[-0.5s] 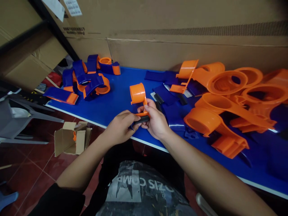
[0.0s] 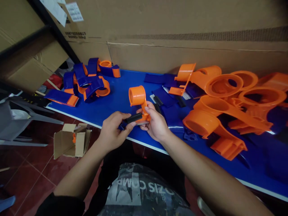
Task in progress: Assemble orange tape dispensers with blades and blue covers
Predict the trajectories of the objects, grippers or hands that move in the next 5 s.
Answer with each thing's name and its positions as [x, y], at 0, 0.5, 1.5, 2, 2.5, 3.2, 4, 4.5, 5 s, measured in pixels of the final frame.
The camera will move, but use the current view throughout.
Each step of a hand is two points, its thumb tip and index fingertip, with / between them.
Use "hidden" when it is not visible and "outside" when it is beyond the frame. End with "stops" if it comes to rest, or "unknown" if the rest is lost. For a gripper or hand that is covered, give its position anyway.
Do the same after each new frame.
black blade holder strip: [135, 118] [141, 122] [144, 123] [144, 121] [143, 120] [142, 118] [143, 118] [143, 119] [142, 121]
small blue clip: [123, 125] [131, 128] hidden hidden hidden hidden hidden [135, 127] [132, 129]
left hand: [135, 124]/[132, 117] [141, 127]/[142, 119] [144, 132]/[146, 118] [143, 125]/[141, 117] [141, 127]/[141, 122] [141, 125]/[142, 126] [143, 125]/[143, 125] [146, 124]/[139, 109] [144, 126]/[140, 119]

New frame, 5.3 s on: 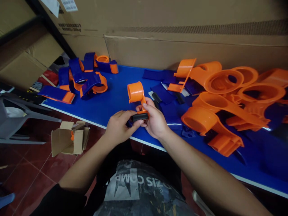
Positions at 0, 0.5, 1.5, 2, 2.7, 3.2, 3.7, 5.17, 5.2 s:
black blade holder strip: [140, 117] [140, 118] [140, 117] [141, 117] [140, 115] [141, 112] [142, 114] [134, 120] [134, 120]
small blue clip: [130, 123] [130, 124] [129, 124] [132, 126] hidden hidden hidden [125, 128] [126, 128]

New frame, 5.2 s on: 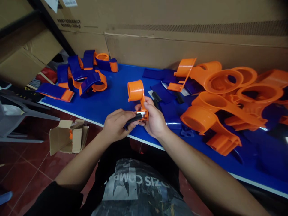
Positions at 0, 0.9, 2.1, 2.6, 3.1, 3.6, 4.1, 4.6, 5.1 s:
black blade holder strip: [134, 119] [134, 119] [141, 120] [139, 120] [139, 119] [139, 120] [138, 120] [140, 120] [137, 120]
left hand: [139, 124]/[137, 117] [138, 123]/[136, 117] [143, 120]/[145, 117] [145, 123]/[140, 117] [141, 120]/[140, 120] [145, 122]/[140, 118] [138, 124]/[139, 117] [139, 125]/[139, 117] [137, 125]/[137, 116]

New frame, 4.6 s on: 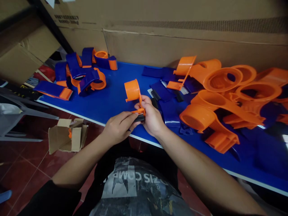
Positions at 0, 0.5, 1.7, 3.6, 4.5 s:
left hand: [138, 123]/[138, 115] [136, 123]/[137, 114] [133, 125]/[136, 118] [129, 119]/[124, 100] [126, 106]/[133, 94]
right hand: [141, 101]/[137, 97] [140, 101]/[137, 97] [138, 102]/[135, 99] [135, 105]/[135, 97] [137, 104]/[139, 96]

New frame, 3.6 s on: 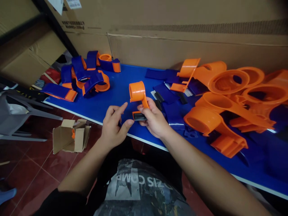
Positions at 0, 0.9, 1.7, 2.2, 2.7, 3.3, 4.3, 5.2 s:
small blue clip: [120, 122] hidden hidden hidden hidden hidden hidden [116, 114]
left hand: [133, 120]/[128, 102] [129, 108]/[137, 96] [134, 112]/[134, 96] [145, 128]/[145, 103] [148, 127]/[146, 105] [153, 125]/[139, 98] [148, 125]/[135, 98] [119, 115]/[116, 103]
right hand: [138, 107]/[139, 99] [141, 106]/[142, 98] [138, 110]/[140, 100] [138, 111]/[139, 104] [138, 113]/[141, 106] [140, 114]/[141, 106] [143, 101]/[140, 104] [135, 111]/[143, 103]

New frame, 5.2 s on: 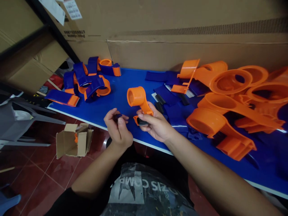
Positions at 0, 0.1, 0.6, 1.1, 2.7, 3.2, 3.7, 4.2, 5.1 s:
small blue clip: [117, 118] [124, 127] [132, 126] hidden [136, 117] [137, 118] [138, 121] [140, 122] [138, 120]
left hand: [120, 119]/[117, 108] [137, 126]/[128, 113] [143, 123]/[139, 117] unknown
right hand: [137, 115]/[143, 107] [138, 113]/[144, 105] [138, 114]/[143, 103] [141, 115]/[143, 104] [142, 113]/[144, 104] [143, 114]/[144, 105] [145, 116]/[142, 105] [147, 100]/[142, 109] [146, 103]/[143, 105]

